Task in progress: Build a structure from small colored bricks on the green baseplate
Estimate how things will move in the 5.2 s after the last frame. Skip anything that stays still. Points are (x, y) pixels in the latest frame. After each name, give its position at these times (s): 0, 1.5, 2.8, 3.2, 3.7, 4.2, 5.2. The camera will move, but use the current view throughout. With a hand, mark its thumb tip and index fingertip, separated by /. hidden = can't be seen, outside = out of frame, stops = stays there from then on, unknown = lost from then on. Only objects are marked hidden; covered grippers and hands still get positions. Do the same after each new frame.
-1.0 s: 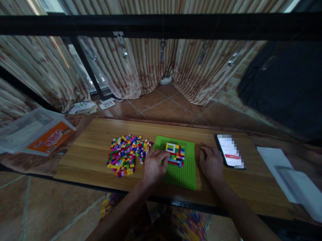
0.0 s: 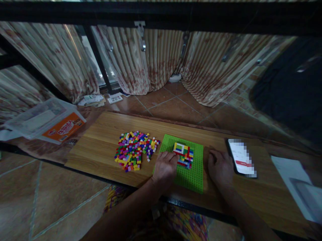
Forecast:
left hand: (177, 160)/(180, 158) (172, 161)/(174, 162) (175, 160)/(178, 157) (175, 162)/(179, 159) (177, 164)/(179, 161) (133, 177)/(136, 170) (134, 169)/(136, 168)

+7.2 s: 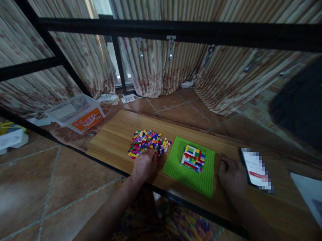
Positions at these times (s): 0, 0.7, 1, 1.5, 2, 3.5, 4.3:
small pink brick: hidden (180, 155) (184, 154) (188, 156) (187, 156) hidden hidden
left hand: (155, 155)/(157, 155) (178, 157)/(182, 156) (182, 156)/(185, 154) (185, 156)/(189, 159) (183, 157)/(187, 156) (155, 154)/(158, 157) (184, 157)/(185, 159)

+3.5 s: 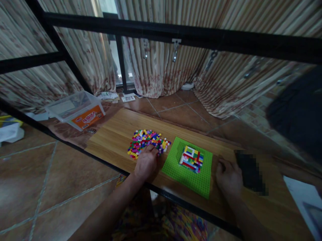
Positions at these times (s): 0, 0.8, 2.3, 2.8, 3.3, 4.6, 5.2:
left hand: (155, 154)/(158, 157) (183, 157)/(184, 159) (187, 157)/(183, 156) (152, 165)/(155, 164) (157, 162)/(158, 163) (184, 170)/(186, 170) (182, 169)/(186, 169)

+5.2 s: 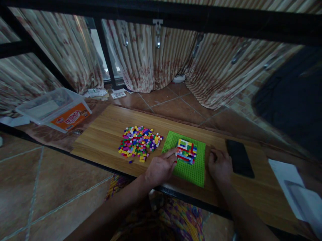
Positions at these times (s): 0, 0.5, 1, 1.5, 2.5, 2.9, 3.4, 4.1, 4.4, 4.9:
left hand: (175, 163)/(178, 162) (172, 165)/(179, 160) (175, 159)/(178, 160) (173, 155)/(176, 153) (178, 152)/(182, 150) (178, 149)/(178, 143) (178, 150)/(179, 144) (147, 164)/(150, 159) (130, 165)/(133, 164) (168, 159)/(172, 159)

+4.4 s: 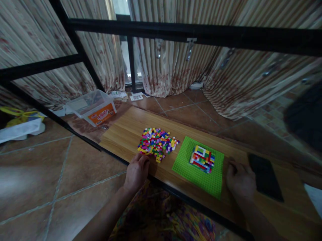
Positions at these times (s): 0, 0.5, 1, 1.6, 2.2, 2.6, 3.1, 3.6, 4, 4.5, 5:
left hand: (147, 162)/(150, 162) (184, 162)/(189, 163) (193, 159)/(198, 160) (193, 161)/(196, 158) (195, 160)/(192, 160) (195, 159)/(192, 159) (193, 154)/(192, 160) (194, 154)/(193, 158) (195, 155)/(193, 159) (194, 156)/(192, 160) (172, 144)/(171, 144)

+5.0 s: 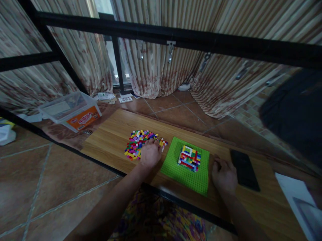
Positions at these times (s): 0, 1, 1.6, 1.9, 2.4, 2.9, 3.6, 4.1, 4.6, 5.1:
left hand: (161, 146)/(159, 146) (179, 157)/(180, 156) (181, 161)/(185, 160) (187, 162)/(190, 163) (185, 162)/(188, 164) (183, 161)/(187, 161) (183, 157)/(183, 151) (183, 158)/(183, 152) (156, 150)/(157, 150) (164, 155)/(168, 155)

